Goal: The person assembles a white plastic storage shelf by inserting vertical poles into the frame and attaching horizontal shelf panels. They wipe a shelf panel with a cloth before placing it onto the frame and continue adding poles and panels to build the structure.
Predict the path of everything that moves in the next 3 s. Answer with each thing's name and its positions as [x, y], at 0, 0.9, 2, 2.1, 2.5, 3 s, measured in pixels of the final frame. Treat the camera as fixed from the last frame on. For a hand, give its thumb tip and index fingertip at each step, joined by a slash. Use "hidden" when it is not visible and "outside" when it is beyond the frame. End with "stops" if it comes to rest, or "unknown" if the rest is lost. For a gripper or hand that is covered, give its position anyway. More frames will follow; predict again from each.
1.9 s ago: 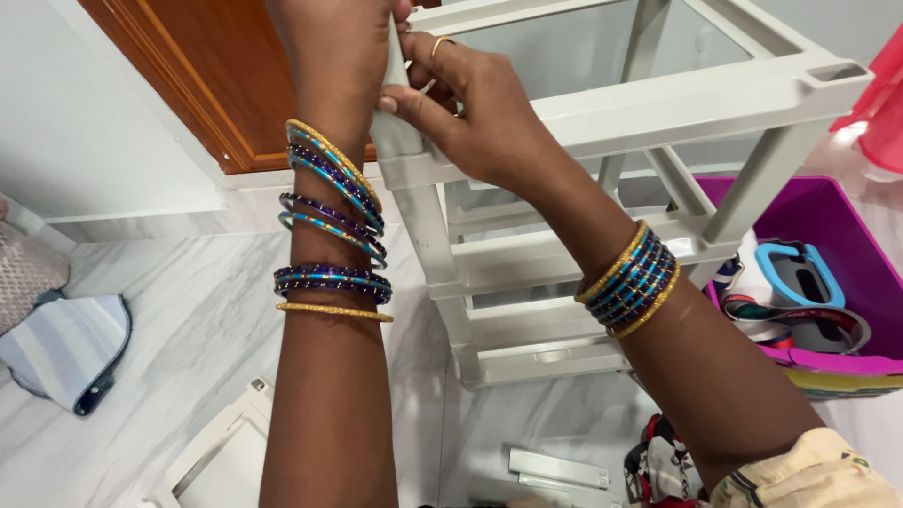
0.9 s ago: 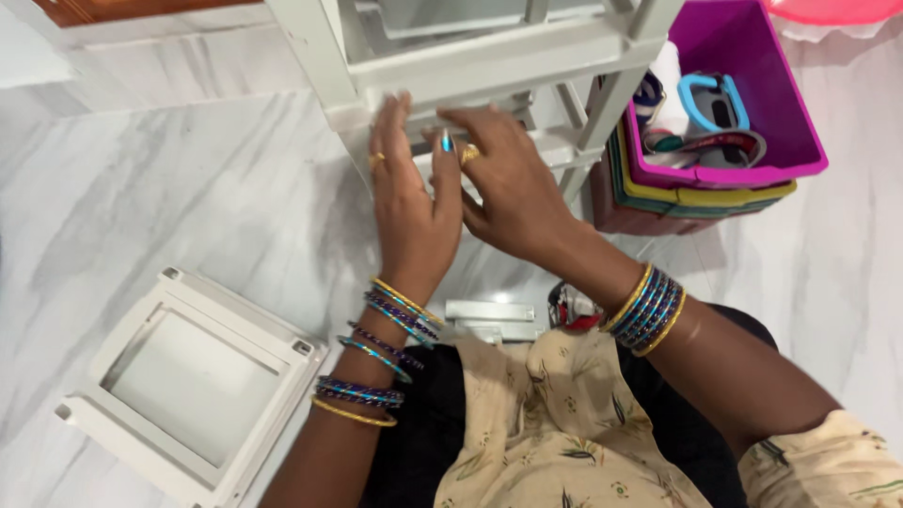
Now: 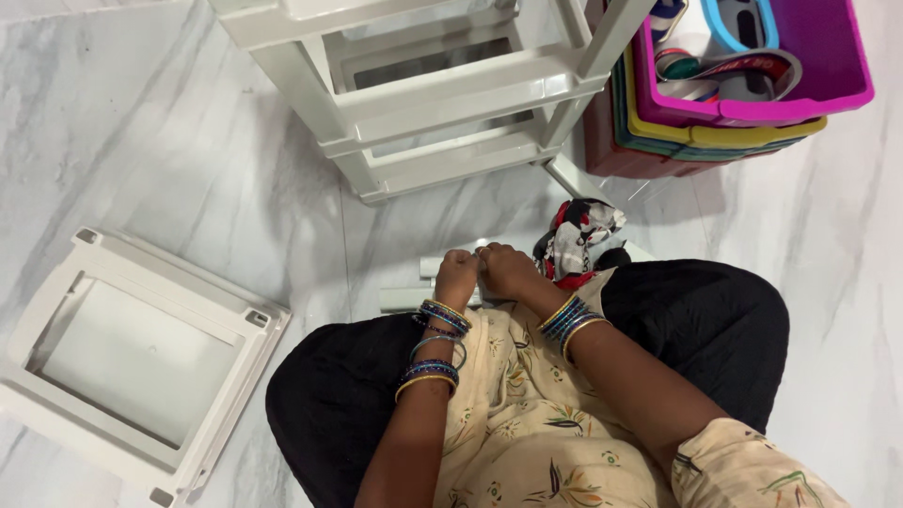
white plastic pole: [473, 264] [467, 233] hidden hidden hidden hidden
left hand: [475, 257]/[469, 257] [475, 245]/[457, 242] unknown

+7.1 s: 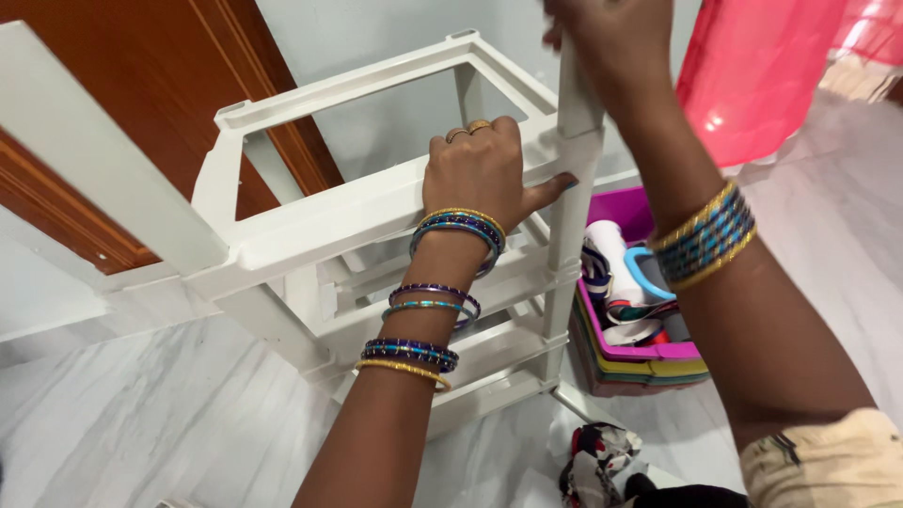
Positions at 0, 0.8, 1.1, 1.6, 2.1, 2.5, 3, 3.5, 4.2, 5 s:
white plastic shelf frame: [402, 240] [379, 297] [351, 305] [373, 299] [387, 298] [393, 289] [412, 280] [364, 289] [349, 306] [352, 309]
white plastic pole: [99, 155] outside outside outside [7, 97] [13, 99] [65, 0] [103, 37] [155, 42] [196, 27]
white plastic pole: [578, 49] [491, 108] [441, 112] [392, 119] [320, 147] [308, 140] [194, 151] [12, 177] outside outside
left hand: [573, 185]/[498, 156] [490, 272]/[411, 228] [453, 298]/[377, 226] [415, 312]/[345, 223] [355, 347]/[268, 211] [423, 291]/[306, 249] [331, 286]/[206, 235] [204, 286]/[61, 246] [155, 311]/[40, 278] [480, 391]/[383, 337]
right hand: outside [543, 172]/[513, 158] [490, 189]/[457, 157] [505, 207]/[459, 178] [498, 213]/[459, 150] [510, 166]/[488, 134] [499, 182]/[479, 141] [479, 202]/[454, 143] [415, 265]/[431, 223] [456, 202]/[419, 138]

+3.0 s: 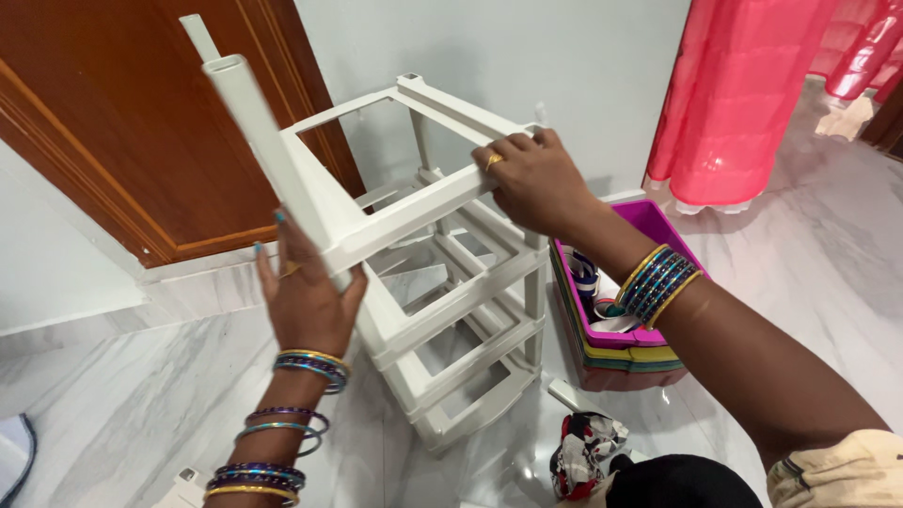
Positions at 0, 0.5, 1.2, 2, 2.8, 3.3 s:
white plastic shelf frame: [423, 261] [384, 269] [371, 283] [373, 286] [374, 286] [389, 282]
white plastic pole: [205, 45] [219, 69] [251, 74] [280, 65] [299, 76] [370, 52]
white plastic pole: [269, 151] [145, 161] [115, 180] [100, 173] [122, 174] [156, 122]
left hand: [358, 264]/[276, 209] [251, 266]/[155, 221] [211, 283]/[130, 248] [475, 362]/[397, 311] [446, 348]/[408, 320] [357, 364]/[334, 337]
right hand: [495, 189]/[480, 156] [479, 200]/[461, 155] [427, 245]/[441, 213] [461, 205]/[434, 152] [452, 188]/[433, 166] [455, 203]/[431, 162]

